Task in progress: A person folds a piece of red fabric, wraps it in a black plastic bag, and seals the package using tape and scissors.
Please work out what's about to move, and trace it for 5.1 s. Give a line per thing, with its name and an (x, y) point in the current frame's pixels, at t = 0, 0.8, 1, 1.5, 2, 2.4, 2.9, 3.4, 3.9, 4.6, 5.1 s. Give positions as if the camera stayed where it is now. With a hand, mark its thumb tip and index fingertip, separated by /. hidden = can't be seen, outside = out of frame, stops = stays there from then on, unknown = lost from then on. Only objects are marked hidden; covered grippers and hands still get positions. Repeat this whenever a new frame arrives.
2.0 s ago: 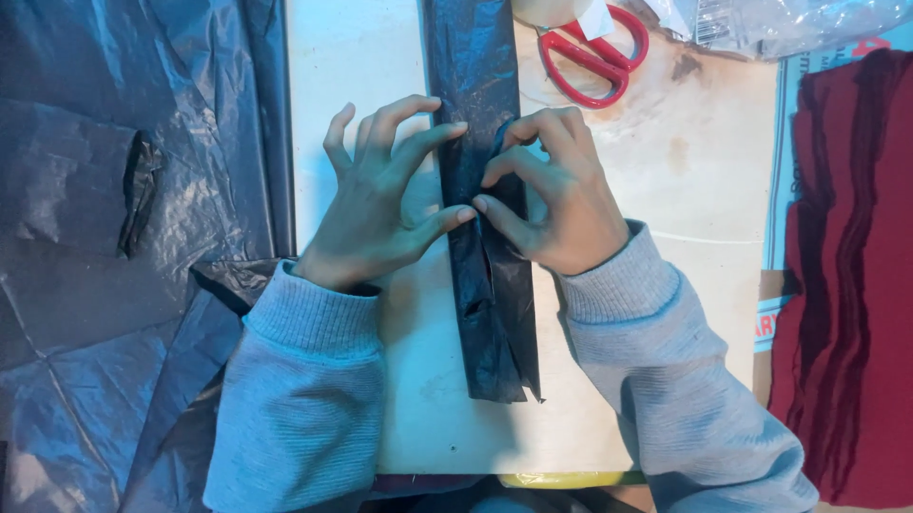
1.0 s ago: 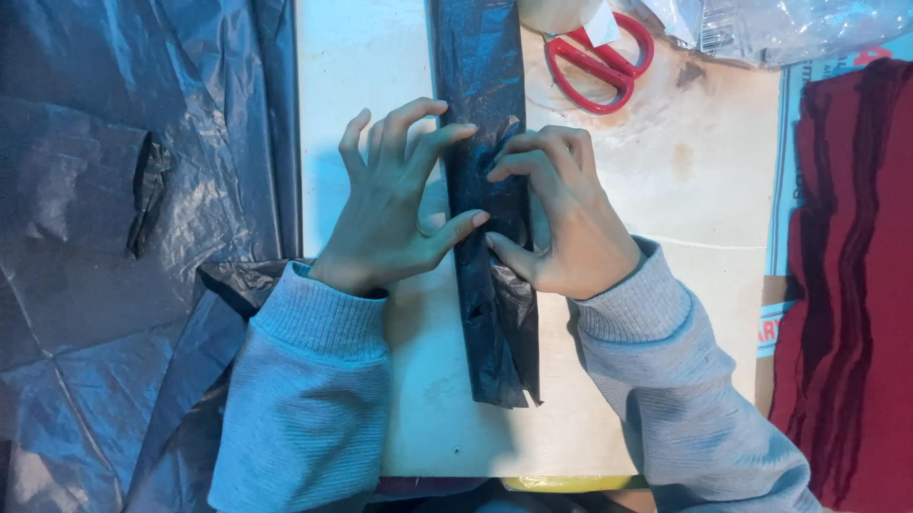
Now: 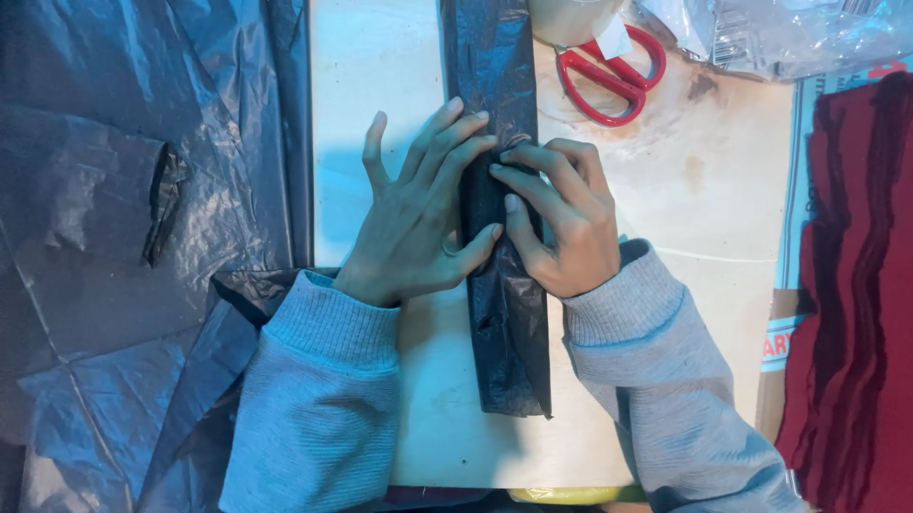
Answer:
black plastic wrap with red fabric inside: (499, 205) (502, 201) (501, 202) (498, 205) (483, 206) (477, 208) (476, 208) (477, 209) (480, 206) (487, 209) (489, 209)
left hand: (503, 225)/(492, 143) (504, 223)/(477, 123) (497, 214)/(467, 118) (467, 195)/(463, 122) (439, 182)/(423, 106) (445, 186)/(434, 115) (429, 186)/(441, 128) (467, 216)/(449, 157) (471, 212)/(455, 147) (492, 218)/(470, 128) (490, 222)/(463, 165)
right hand: (515, 195)/(500, 168) (517, 189)/(502, 154) (520, 184)/(506, 146) (514, 191)/(499, 162) (489, 204)/(483, 158) (476, 216)/(484, 165) (481, 216)/(473, 183) (480, 219)/(467, 182) (492, 213)/(489, 193) (500, 199)/(495, 180) (526, 189)/(513, 163)

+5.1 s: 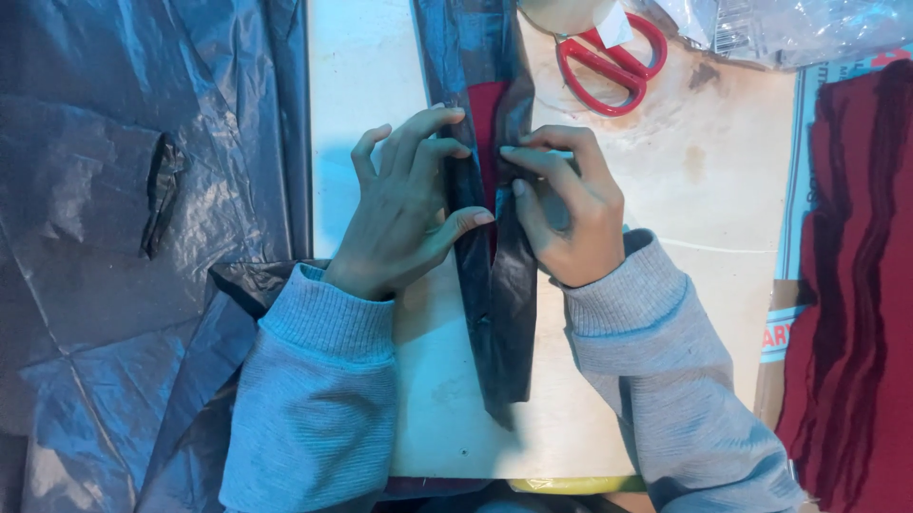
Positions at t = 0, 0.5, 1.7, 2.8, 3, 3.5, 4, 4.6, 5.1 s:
black plastic wrap with red fabric inside: (489, 200) (488, 197) (489, 196) (489, 197) (489, 197) (493, 196) (497, 174) (510, 184) (506, 183)
left hand: (490, 213)/(463, 156) (492, 230)/(472, 154) (496, 241)/(469, 135) (480, 226)/(473, 147) (477, 229)/(471, 147) (485, 232)/(475, 149) (519, 234)/(465, 175) (499, 227)/(458, 208) (499, 216)/(487, 201)
right hand: (526, 179)/(513, 154) (516, 202)/(535, 138) (510, 205)/(486, 201) (492, 222)/(483, 196) (476, 234)/(481, 191) (496, 233)/(494, 189) (523, 233)/(514, 189) (517, 223)/(517, 198) (506, 219)/(520, 205)

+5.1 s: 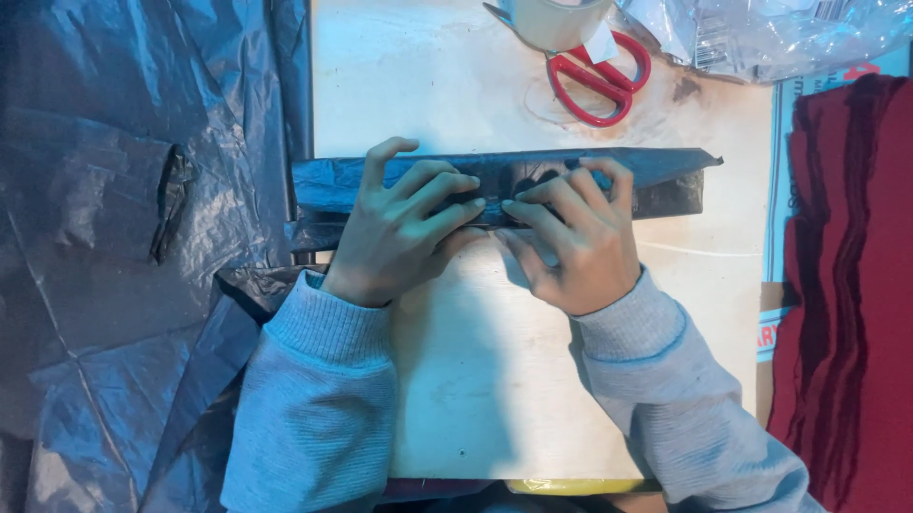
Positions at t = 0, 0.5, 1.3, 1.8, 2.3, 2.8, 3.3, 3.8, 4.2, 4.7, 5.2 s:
black plastic wrap with red fabric inside: (499, 190) (497, 189) (496, 201) (493, 202) (496, 200) (494, 201) (497, 197) (495, 199) (488, 202) (481, 205) (479, 199)
roll of clear tape: (556, 21) (534, 27) (525, 170) (528, 169) (531, 172) (530, 170) (530, 165) (534, 162) (533, 169) (521, 173) (524, 164)
left hand: (493, 221)/(482, 207) (494, 219)/(479, 208) (509, 227)/(476, 212) (513, 237)/(481, 210) (513, 222)/(478, 216) (511, 223)/(475, 211) (516, 231)/(476, 208) (504, 231)/(482, 205) (499, 231)/(477, 216) (494, 231)/(471, 208) (495, 241)/(466, 210)
right hand: (500, 224)/(512, 211) (577, 64)/(567, 45) (538, 219)/(551, 212) (542, 220)/(554, 212) (539, 223)/(552, 210) (535, 221)/(549, 210) (528, 214)/(546, 210) (527, 212)/(538, 203) (527, 213)/(538, 204) stops

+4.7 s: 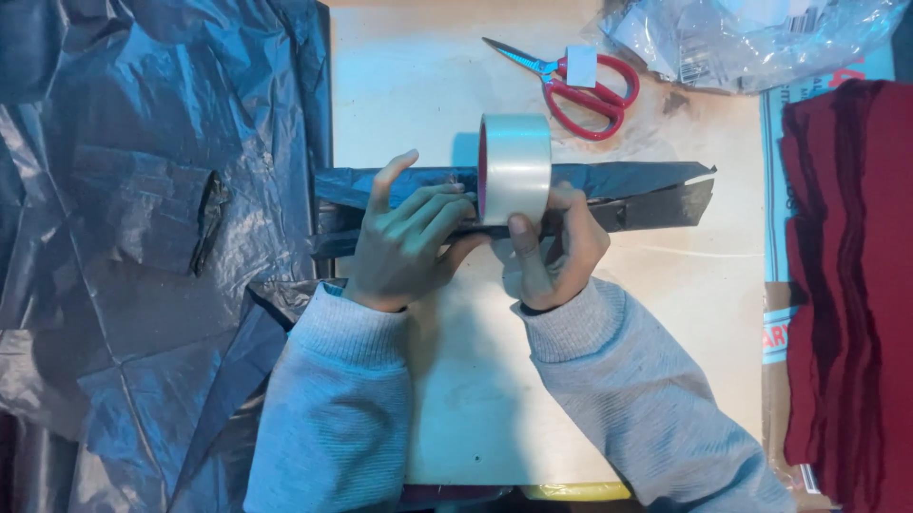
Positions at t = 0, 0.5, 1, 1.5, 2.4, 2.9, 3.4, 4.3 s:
black plastic wrap with red fabric inside: (482, 204) (480, 198) (511, 214) stops
roll of clear tape: (514, 170) (518, 164) (518, 160) (514, 152) stops
left hand: (495, 228)/(473, 208) (496, 236)/(469, 210) (496, 210)/(490, 154) (484, 209)/(497, 161) (480, 202)/(496, 155) (481, 202)/(499, 156) (497, 200)/(506, 160) (500, 198)/(506, 173)
right hand: (519, 208)/(532, 202) (521, 206)/(532, 207) (521, 202)/(530, 201) (531, 196)/(533, 188) (534, 195)/(533, 190) (537, 193)/(532, 192) (531, 196)/(529, 194) (528, 196)/(524, 197)

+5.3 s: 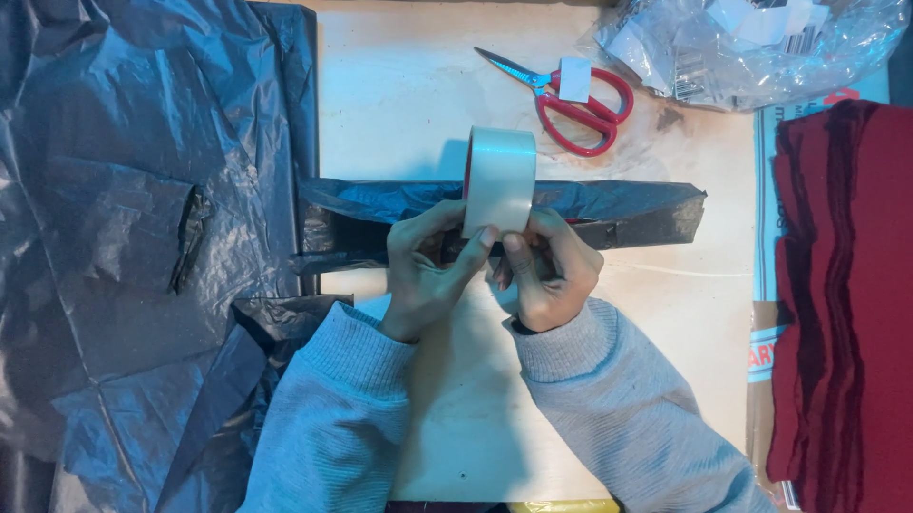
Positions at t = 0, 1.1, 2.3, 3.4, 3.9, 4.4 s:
left hand: (484, 231)/(491, 210) (488, 235)/(491, 210) (479, 233)/(479, 197) (467, 237)/(488, 204) stops

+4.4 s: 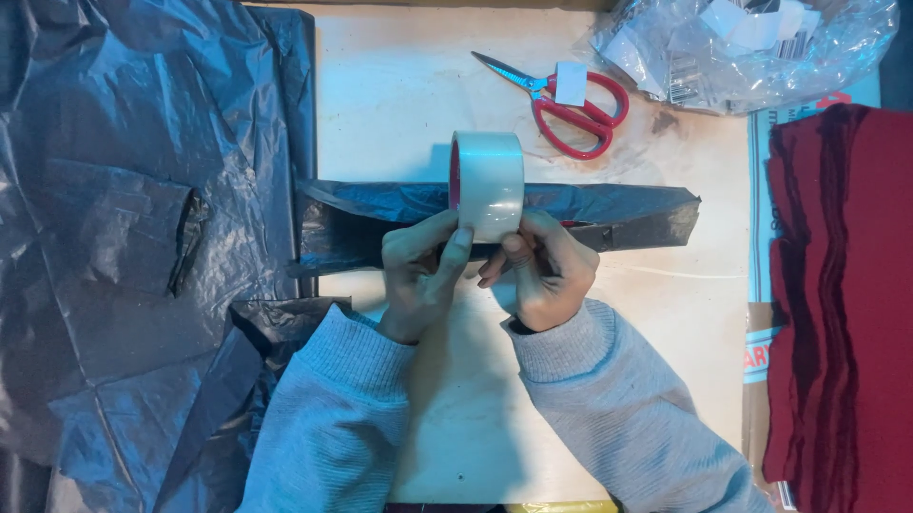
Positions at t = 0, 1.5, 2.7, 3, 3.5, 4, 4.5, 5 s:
roll of clear tape: (486, 187) (477, 215) (475, 214) (475, 213) (473, 213) (474, 224) (478, 226) (475, 235)
left hand: (463, 233)/(485, 213) (500, 245)/(454, 161) (500, 243)/(443, 149) (500, 243)/(449, 152) (497, 242)/(456, 160) (500, 248)/(464, 168) (502, 250)/(458, 166) (503, 263)/(470, 190)
right hand: (511, 233)/(505, 230) (509, 192)/(511, 210) (507, 209)/(507, 189) (509, 207)/(511, 199) (494, 207)/(495, 180) (480, 195)/(497, 204) (476, 204)/(481, 186) (475, 187)/(487, 203)

